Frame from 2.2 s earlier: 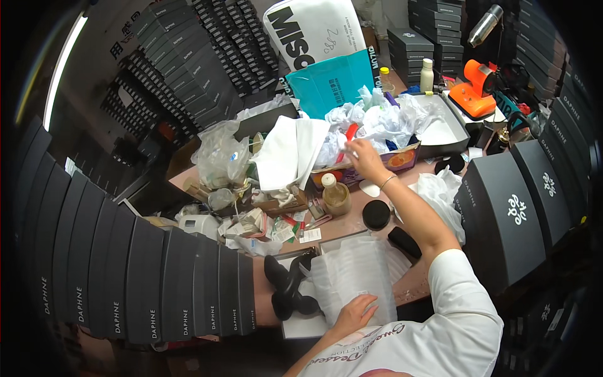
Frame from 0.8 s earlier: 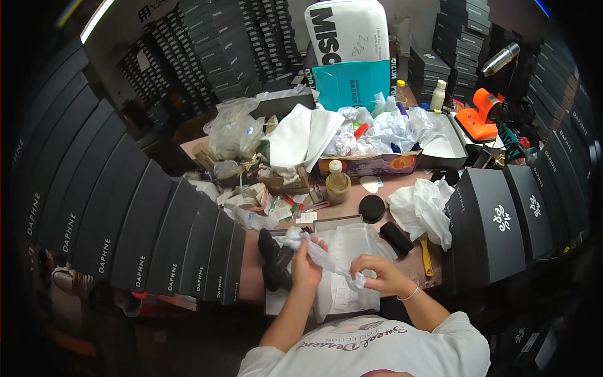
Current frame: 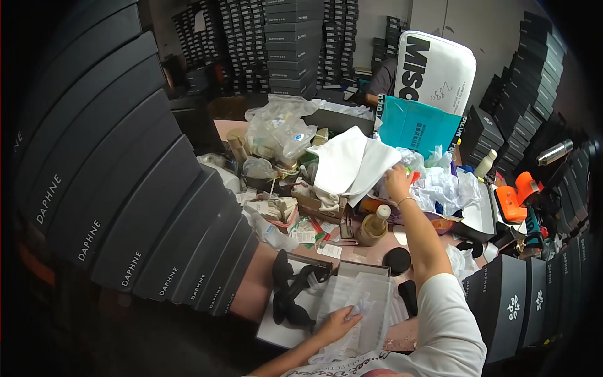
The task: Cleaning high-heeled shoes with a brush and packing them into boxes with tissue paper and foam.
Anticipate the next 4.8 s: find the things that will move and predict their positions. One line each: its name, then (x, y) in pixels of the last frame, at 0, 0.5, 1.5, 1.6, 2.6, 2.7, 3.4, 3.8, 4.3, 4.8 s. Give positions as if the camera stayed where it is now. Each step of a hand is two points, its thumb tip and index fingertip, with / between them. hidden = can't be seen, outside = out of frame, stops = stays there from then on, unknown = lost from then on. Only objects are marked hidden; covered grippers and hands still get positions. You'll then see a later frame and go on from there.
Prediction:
white tissue paper sheet: (361, 309) (342, 313) (316, 347) (317, 362) (289, 320) (291, 329) (309, 341) (288, 340) (298, 302) (350, 341)
white tissue paper sheet: (400, 170) (406, 205) (368, 343) (362, 361) (358, 339) stops
left hand: (360, 317)/(356, 312) (354, 300)/(349, 290) (315, 330)/(327, 311) (325, 343)/(336, 316) (265, 286)/(266, 278) (264, 290)/(269, 282) (272, 296)/(282, 289) (321, 343)/(330, 339) (319, 317)/(333, 322) (362, 366)/(364, 353)
right hand: (386, 177)/(388, 173) (417, 192)/(413, 186) (376, 335)/(371, 325) (368, 350)/(360, 345) (326, 349)/(330, 326) (316, 349)/(319, 326) (330, 363)/(332, 345) (321, 355)/(319, 347) (383, 338)/(385, 336) (353, 324)/(352, 310)

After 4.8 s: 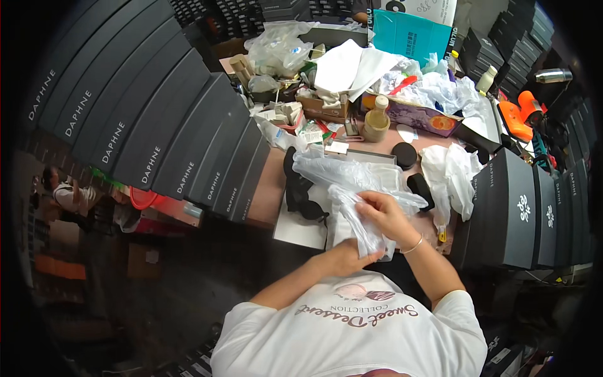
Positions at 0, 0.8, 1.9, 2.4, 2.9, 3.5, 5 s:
white tissue paper sheet: (361, 221) (345, 188) (349, 230) (357, 246) (345, 234) (346, 231) (353, 242)
white tissue paper sheet: (349, 175) (349, 175) (349, 175) (349, 175) (349, 175) (432, 259) (429, 262)
left hand: (377, 257)/(378, 246) (321, 207)/(322, 199) (335, 201)/(344, 186) (339, 236)/(342, 216) (328, 225)/(330, 204) (325, 224)/(324, 202) (334, 232)/(333, 213)
right hand: (362, 204)/(360, 192) (355, 158)/(358, 154) (383, 209)/(390, 205) (405, 277)/(405, 274) (406, 263)/(409, 261) (394, 272)/(396, 260) (386, 268)/(390, 258)

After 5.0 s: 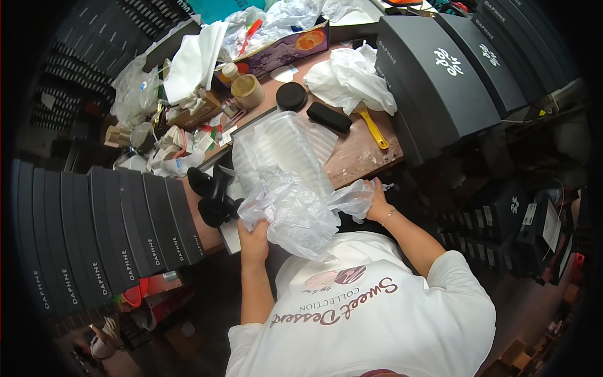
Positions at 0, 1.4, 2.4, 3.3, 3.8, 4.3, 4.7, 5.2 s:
white tissue paper sheet: (290, 213) (222, 167) (255, 173) (264, 194) (272, 206) (274, 219) (280, 207) (282, 215)
white tissue paper sheet: (354, 199) (215, 167) (231, 188) (245, 206) (253, 217) (256, 230) (263, 215) (264, 224)
left hand: (265, 218)/(254, 201) (197, 181)/(183, 142) (238, 206)/(234, 196) (250, 195)/(228, 165) (259, 203)/(262, 193) (268, 210)/(266, 192) (277, 218)/(274, 198) (258, 214)/(255, 194)
right hand: (353, 206)/(351, 194) (243, 140)/(232, 122) (304, 178)/(286, 180) (274, 172)/(259, 165) (279, 181)/(252, 176) (296, 220)/(265, 202) (297, 197)/(279, 189) (293, 226)/(279, 207)

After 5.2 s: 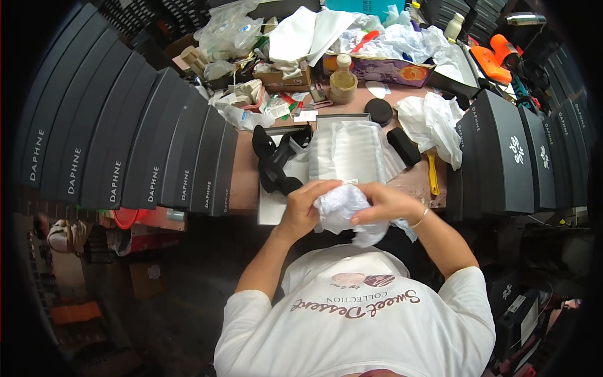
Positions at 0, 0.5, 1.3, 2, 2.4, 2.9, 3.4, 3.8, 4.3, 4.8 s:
black high-heeled sandal: (284, 153) (284, 153) (284, 153) (284, 153) (284, 153) (281, 151) (280, 154) (320, 175) (335, 170) (342, 178)
white tissue paper sheet: (347, 209) (331, 191) (339, 207) (328, 203) (326, 210) (349, 245) (352, 193) (317, 204) (330, 215) hidden
white tissue paper sheet: (347, 209) (331, 191) (339, 207) (329, 203) (326, 210) (348, 246) (352, 193) (317, 204) (331, 215) hidden
left hand: (323, 198)/(334, 180) (309, 197)/(312, 181) (323, 222)/(332, 189) (338, 219)/(331, 193) (316, 193)/(321, 171) (283, 160)/(271, 153) (286, 156)/(290, 144) (303, 168)/(330, 172) (323, 167)/(346, 173) (329, 166)/(350, 173)
right hand: (354, 224)/(344, 201) (365, 190)/(360, 175) (361, 209)/(357, 196) (352, 224)/(347, 174) (334, 212)/(328, 179) (349, 255)/(348, 235) (355, 205)/(355, 189) (324, 229)/(322, 204) (328, 231)/(331, 209) (328, 248)/(335, 219)

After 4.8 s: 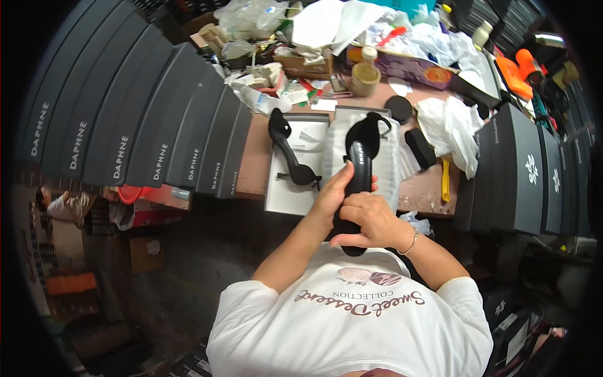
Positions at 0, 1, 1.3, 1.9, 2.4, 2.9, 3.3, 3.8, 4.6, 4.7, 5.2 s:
black high-heeled sandal: (359, 174) (371, 166) stops
black high-heeled sandal: (288, 153) (288, 151) (307, 175) (352, 237) (340, 237) (341, 230) (341, 237) stops
left hand: (346, 160)/(367, 170) (294, 155)/(278, 144) (301, 193)/(303, 169) (358, 244)/(357, 224) (329, 219)/(334, 219) (356, 241)/(364, 241) (357, 253)/(367, 253) (357, 253)/(366, 252) (358, 249)/(365, 253) stops
right hand: (336, 245)/(347, 216) (351, 194)/(361, 186) (361, 181)/(371, 146) (370, 234)/(364, 229) (372, 233)/(365, 226) (365, 251)/(361, 243) (367, 261)/(363, 242) stops

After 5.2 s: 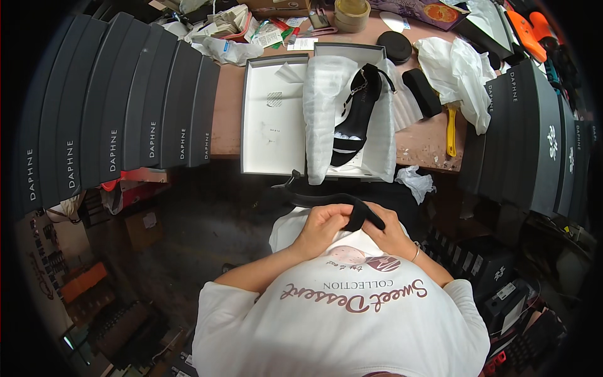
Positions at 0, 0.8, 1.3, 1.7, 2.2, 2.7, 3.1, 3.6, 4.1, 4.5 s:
black high-heeled sandal: (325, 200) (321, 199) (324, 195) (313, 188) (309, 174) (311, 174) (308, 199) (331, 203) stops
small beige cleaning block: (319, 20) (319, 20) (319, 20) (319, 20) (319, 20) (318, 8) (374, 177) (395, 222) (360, 227) (371, 229)
left hand: (348, 213)/(359, 214) (348, 216)/(360, 213) (358, 216)/(358, 211) (358, 217)/(354, 211) (361, 203)/(357, 196) (358, 204)/(356, 193) (345, 233)/(345, 227) (369, 246)/(366, 238) (361, 247)/(364, 239) (360, 248)/(362, 241)
right hand: (363, 223)/(356, 203) (362, 222)/(357, 203) (356, 230)/(350, 209) (413, 128)/(407, 109) (331, 28)/(331, 28) (320, 17)/(320, 13) (383, 163)/(370, 152) (382, 233)/(391, 222) (363, 239)/(364, 228) (377, 233)/(381, 221)

